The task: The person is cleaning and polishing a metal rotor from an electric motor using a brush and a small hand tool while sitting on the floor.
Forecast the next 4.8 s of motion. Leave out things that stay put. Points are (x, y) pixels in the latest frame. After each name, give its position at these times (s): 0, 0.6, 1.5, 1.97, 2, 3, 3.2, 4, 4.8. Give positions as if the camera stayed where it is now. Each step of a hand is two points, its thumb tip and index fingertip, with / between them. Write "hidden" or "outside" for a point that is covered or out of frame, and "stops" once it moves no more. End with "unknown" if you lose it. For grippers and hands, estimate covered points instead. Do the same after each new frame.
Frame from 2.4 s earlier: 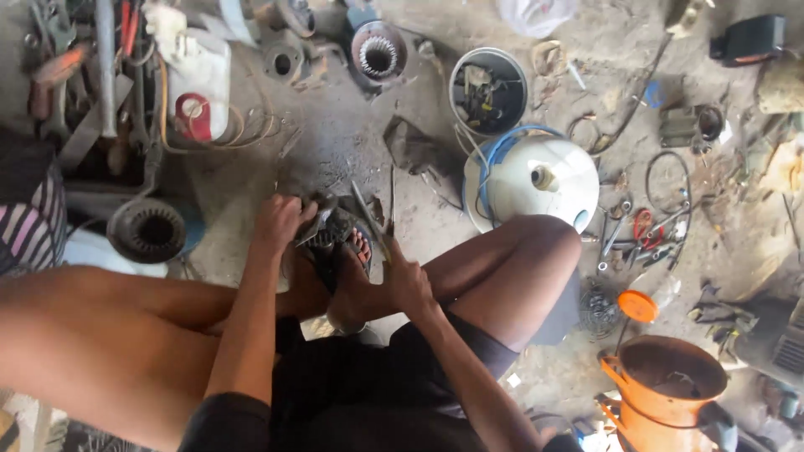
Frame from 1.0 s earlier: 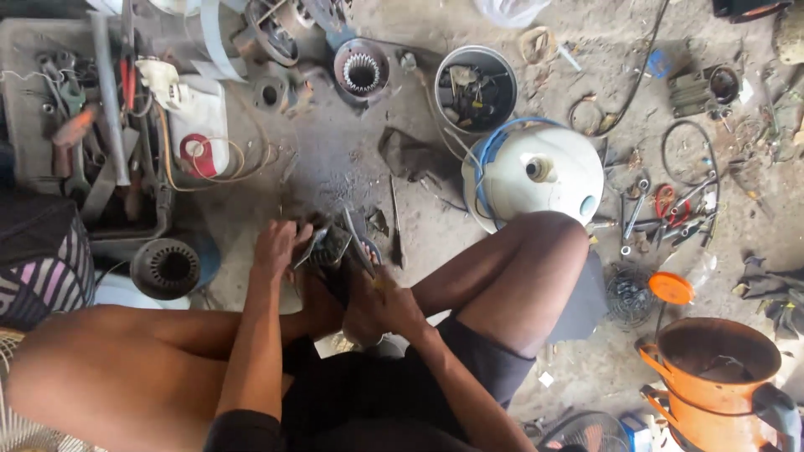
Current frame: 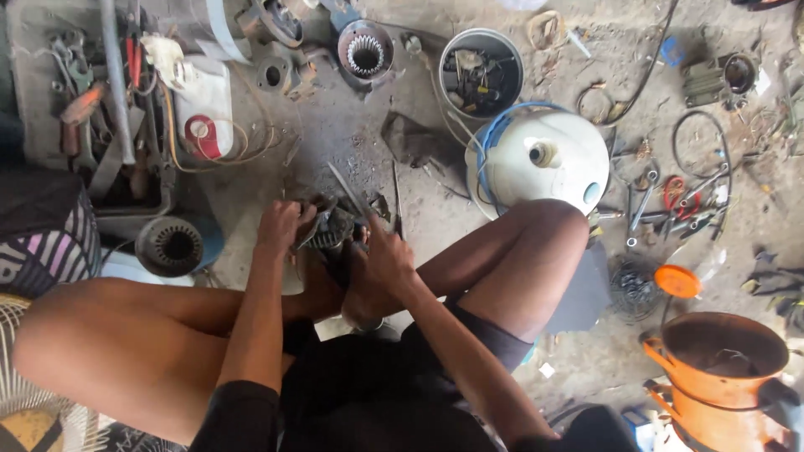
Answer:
long metal blade tool with yellow handle: (354, 202) (400, 176) (403, 173) (376, 197) (377, 198) (366, 229) (365, 214) (359, 191) (363, 209)
dark metal motor part: (325, 229) (324, 222) (327, 213) (324, 207) (325, 207) (329, 198) (326, 189) (330, 189) (331, 193)
left hand: (302, 199)/(293, 222) (320, 217)/(307, 210) (313, 209)/(316, 188) (308, 195)/(308, 202) (307, 194)/(307, 199) (322, 200)/(325, 200) (320, 200)/(320, 194) (319, 188)/(324, 191) (320, 189)/(326, 194)
right hand: (360, 232)/(368, 205) (399, 207)/(412, 210) (404, 208)/(406, 216) (371, 228)/(379, 227) (374, 232)/(382, 229) (363, 249)/(381, 225) (367, 251)/(382, 224) (360, 218)/(377, 209) (353, 237)/(379, 218)

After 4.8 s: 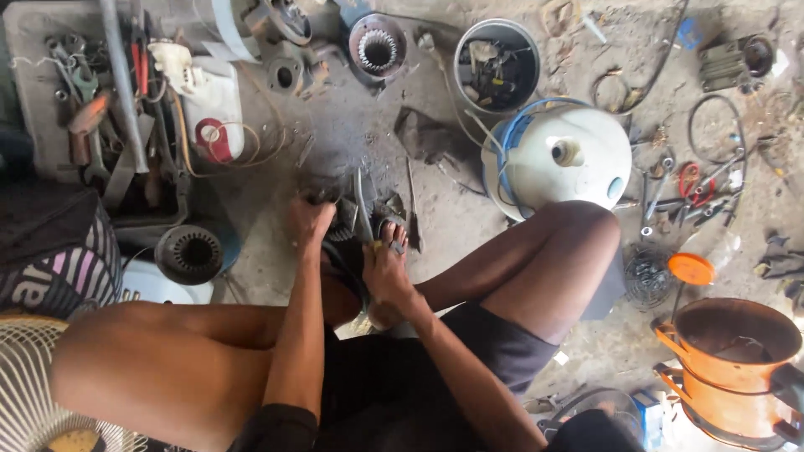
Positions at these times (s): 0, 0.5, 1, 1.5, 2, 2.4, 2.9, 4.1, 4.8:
long metal blade tool with yellow handle: (364, 218) (353, 189) (347, 175) (344, 181) (343, 190) (322, 165) (333, 166) (356, 210) (350, 220)
left hand: (319, 202)/(325, 206) (318, 201)/(320, 206) (317, 199)/(315, 207) (311, 199)/(313, 204) (318, 213)/(318, 205) (306, 219)/(299, 213) (309, 213)/(317, 202) (319, 219)/(316, 209) (321, 216)/(321, 208)
right hand: (356, 249)/(381, 227) (362, 225)/(381, 214) (357, 219)/(369, 211) (349, 227)/(368, 212) (348, 226)/(376, 215) (347, 205)/(349, 196) (335, 208)/(345, 203) (364, 237)/(378, 221) (347, 250)/(364, 241)

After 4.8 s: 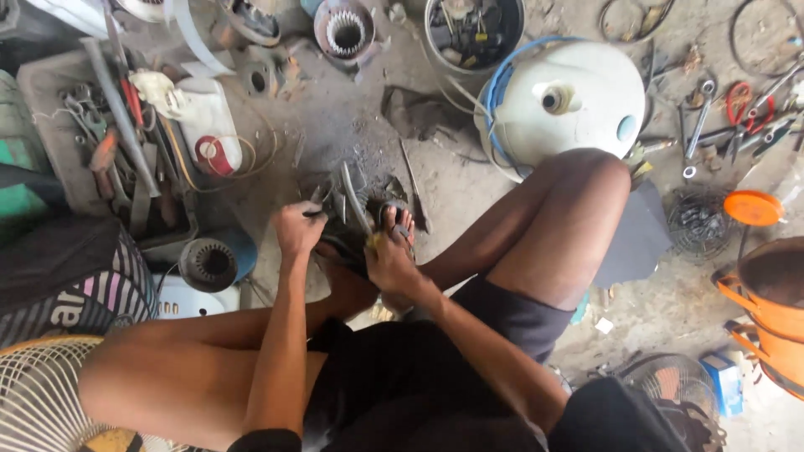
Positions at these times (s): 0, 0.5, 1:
long metal blade tool with yellow handle: (359, 212) (353, 207) (348, 187)
right hand: (360, 241)/(376, 231) (363, 244)/(377, 238) (354, 223)/(378, 198)

